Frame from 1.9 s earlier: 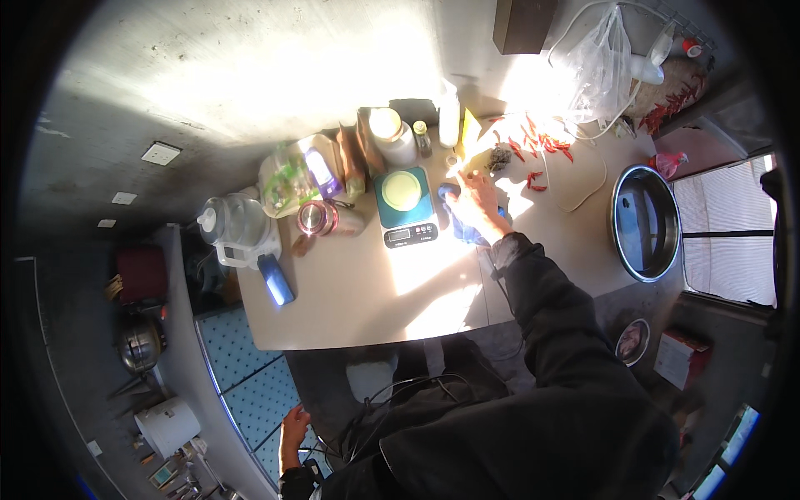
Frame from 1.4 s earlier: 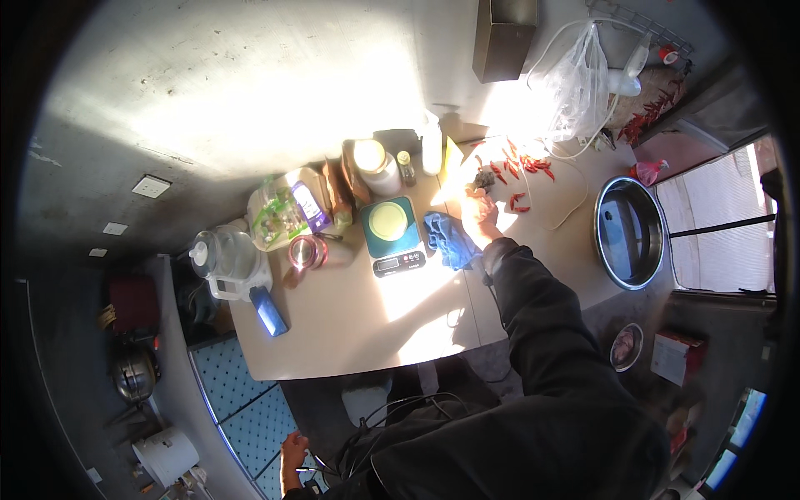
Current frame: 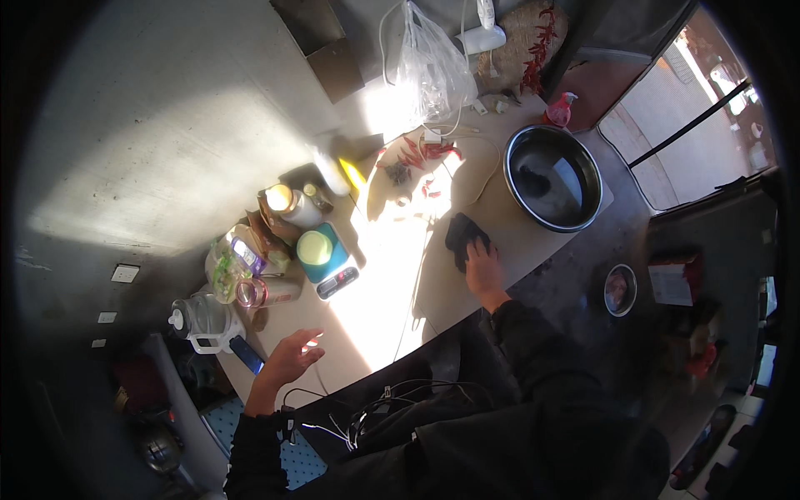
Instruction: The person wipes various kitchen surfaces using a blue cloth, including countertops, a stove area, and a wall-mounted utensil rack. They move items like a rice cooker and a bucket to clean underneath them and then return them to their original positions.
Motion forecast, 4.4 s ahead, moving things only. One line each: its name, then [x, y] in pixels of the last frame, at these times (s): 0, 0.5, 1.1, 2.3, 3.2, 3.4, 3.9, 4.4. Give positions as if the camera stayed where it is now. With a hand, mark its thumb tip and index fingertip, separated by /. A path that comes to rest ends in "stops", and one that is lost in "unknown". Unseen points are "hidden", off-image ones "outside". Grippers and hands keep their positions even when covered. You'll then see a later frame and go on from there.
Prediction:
blue cloth: [464, 237] [508, 263] [585, 364] [665, 421] [674, 415] [678, 412] [683, 412] [697, 384]
small white tape roll: hidden hidden hidden [717, 312] hidden hidden [757, 297] [757, 297]
left hand: [322, 354]/[320, 332] [394, 237]/[393, 223] [406, 256]/[411, 250] [711, 315]/[712, 316] [745, 293]/[745, 290] [752, 295]/[754, 291] [755, 297]/[755, 295] [741, 298]/[744, 298]
right hand: [468, 265]/[467, 245] [526, 279]/[518, 262] [591, 374]/[591, 363] [669, 428]/[672, 424] [679, 426]/[675, 427] [682, 425]/[680, 425] [688, 420]/[687, 419] [701, 392]/[703, 383]

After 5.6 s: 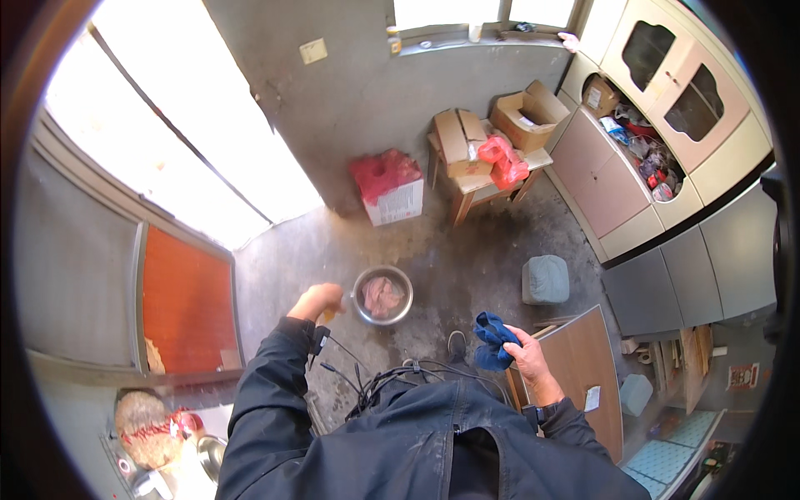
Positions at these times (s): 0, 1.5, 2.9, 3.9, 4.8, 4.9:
blue cloth: [494, 341] [528, 255] [537, 175] [546, 214] [551, 188] [551, 180]
clear open jar with yellow label: [330, 307] [307, 266] [421, 110] hidden [403, 43] [403, 43]
left hand: [343, 314]/[333, 306] [323, 254]/[311, 242] [424, 96]/[417, 97] [401, 57]/[398, 59] [422, 29]/[429, 16] [416, 30]/[419, 18]
right hand: [504, 345]/[500, 326] [535, 258]/[528, 245] [557, 169]/[550, 168] [565, 215]/[559, 213] [570, 184]/[562, 181] [571, 175]/[561, 172]

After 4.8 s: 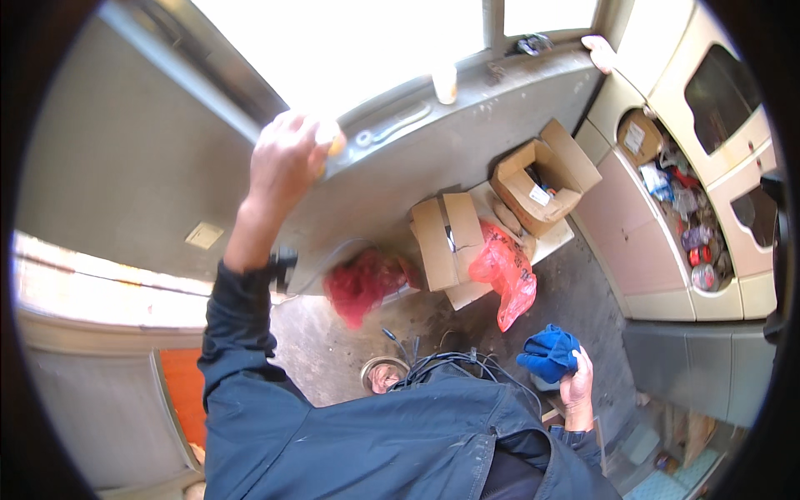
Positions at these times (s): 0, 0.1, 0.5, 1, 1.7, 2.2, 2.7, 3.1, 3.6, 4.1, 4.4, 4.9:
blue cloth: [549, 354] [551, 346] [496, 323] [370, 419] outside [281, 494] [259, 496] [264, 499] [260, 486] [250, 486] [262, 488] [290, 490]
left hand: [325, 147]/[328, 115] [306, 172]/[301, 145] [325, 425]/[313, 416] outside outside outside outside outside outside outside outside outside
right hand: [575, 352]/[567, 340] [579, 342]/[568, 328] [512, 300]/[484, 301] [359, 401]/[346, 408] [253, 493]/[253, 497] [284, 494]/[275, 494] [274, 497]/outside [277, 497]/outside [261, 482]/[250, 483] [248, 484]/[242, 489] [263, 482]/[256, 486] [297, 488]/[291, 490]

